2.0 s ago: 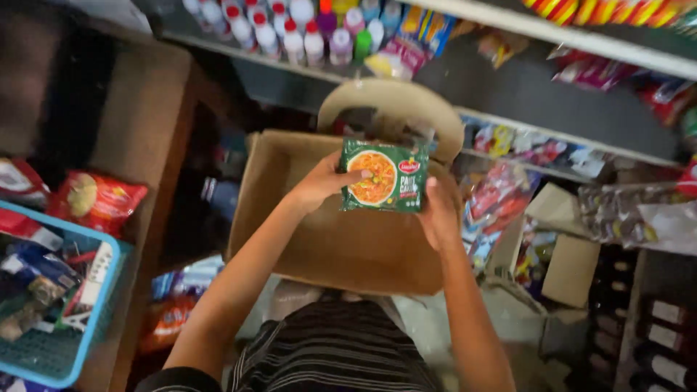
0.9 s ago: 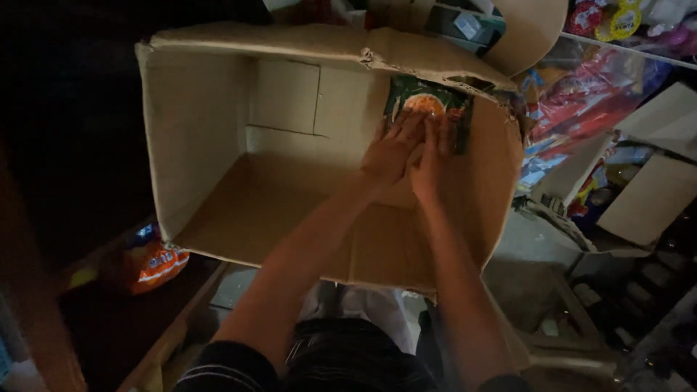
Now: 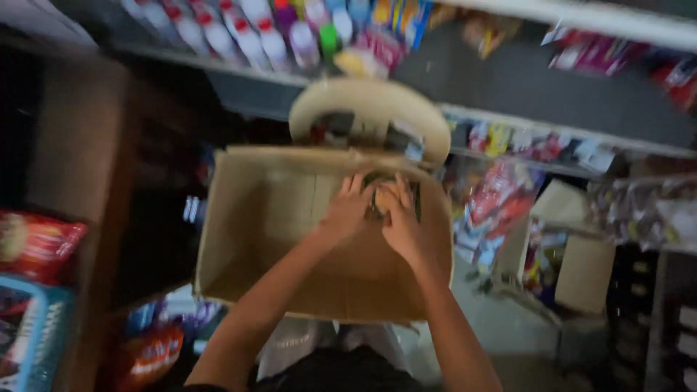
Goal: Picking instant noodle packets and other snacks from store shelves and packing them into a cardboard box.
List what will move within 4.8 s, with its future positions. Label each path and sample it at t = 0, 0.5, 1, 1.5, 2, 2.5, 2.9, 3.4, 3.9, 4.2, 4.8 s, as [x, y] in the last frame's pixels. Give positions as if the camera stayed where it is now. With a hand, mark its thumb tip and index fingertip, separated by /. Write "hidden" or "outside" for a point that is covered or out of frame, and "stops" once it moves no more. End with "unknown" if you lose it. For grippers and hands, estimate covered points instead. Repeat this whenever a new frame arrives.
green pancit canton noodle packet: hidden hidden hidden hidden hidden hidden hidden [339, 214] [350, 203] [366, 175] [362, 158]
left hand: [364, 212]/[376, 181] [342, 11]/outside unknown
right hand: [390, 214]/[380, 187] outside unknown

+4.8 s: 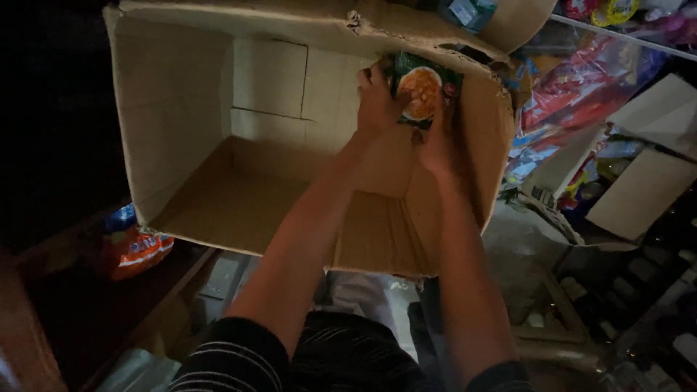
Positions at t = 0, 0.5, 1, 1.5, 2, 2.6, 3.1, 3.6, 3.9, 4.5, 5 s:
green pancit canton noodle packet: [425, 91] [441, 136] [432, 370] [432, 370] [432, 370] [432, 370] [432, 370] [432, 370] [432, 370] hidden hidden
green pancit canton noodle packet: hidden hidden hidden hidden hidden hidden outside [363, 249] [401, 246] [451, 160] [447, 140]
left hand: [412, 95]/[382, 62] [393, 167]/[409, 129] [447, 154]/[503, 60] unknown
right hand: [416, 129]/[441, 85] [429, 169]/[445, 140] [476, 179]/[517, 112] unknown

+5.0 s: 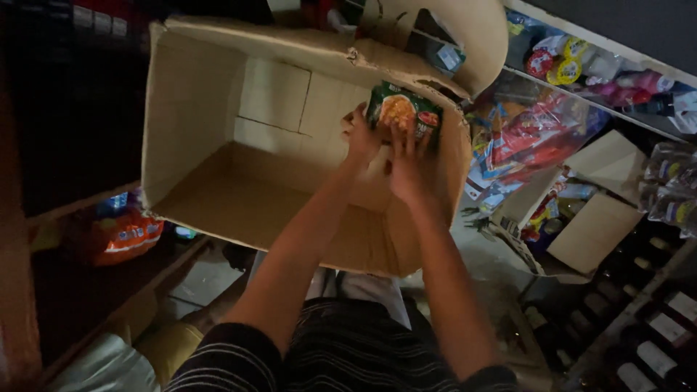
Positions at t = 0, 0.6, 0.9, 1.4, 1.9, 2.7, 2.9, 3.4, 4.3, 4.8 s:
green pancit canton noodle packet: [404, 115] [416, 142] [400, 185] [400, 185] [400, 185] [400, 185] [400, 185] [400, 185] hidden hidden
green pancit canton noodle packet: hidden hidden hidden hidden hidden outside [399, 82] [361, 226] [401, 135] [404, 142]
left hand: [383, 124]/[363, 102] [398, 175]/[405, 138] [405, 159]/[430, 91] unknown
right hand: [390, 164]/[396, 122] [403, 175]/[416, 134] [421, 176]/[450, 108] unknown

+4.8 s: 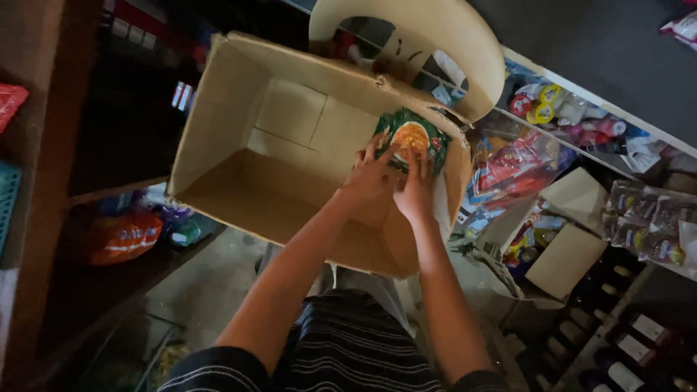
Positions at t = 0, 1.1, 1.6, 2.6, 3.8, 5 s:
green pancit canton noodle packet: [412, 142] [416, 296] [416, 296] [416, 296] hidden hidden

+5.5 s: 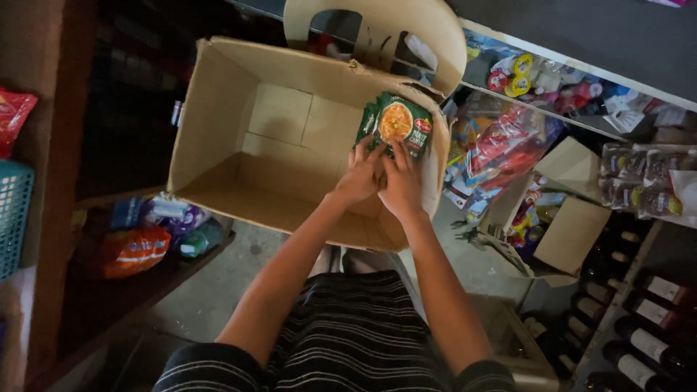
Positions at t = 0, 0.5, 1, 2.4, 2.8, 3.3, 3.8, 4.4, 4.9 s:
green pancit canton noodle packet: [402, 124] [434, 134] stops
yellow instant noodle packet: hidden hidden hidden hidden hidden [364, 184] [367, 161] [354, 116] [354, 116]
left hand: [382, 180]/[383, 143] [375, 168]/[384, 133] [377, 67]/outside unknown
right hand: [385, 176]/[381, 153] [393, 165]/[386, 141] [423, 66]/[423, 14] unknown

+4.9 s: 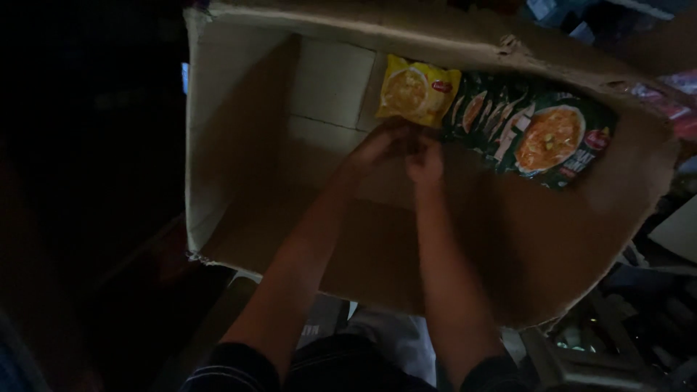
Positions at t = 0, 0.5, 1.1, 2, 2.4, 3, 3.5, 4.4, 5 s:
yellow instant noodle packet: hidden hidden hidden hidden hidden hidden hidden [522, 158] [387, 190]
left hand: [412, 123]/[422, 127] [408, 167]/[421, 171] [460, 226]/[477, 203] unknown
right hand: [435, 138]/[423, 135] [421, 168]/[417, 158] [481, 199]/[397, 207] unknown

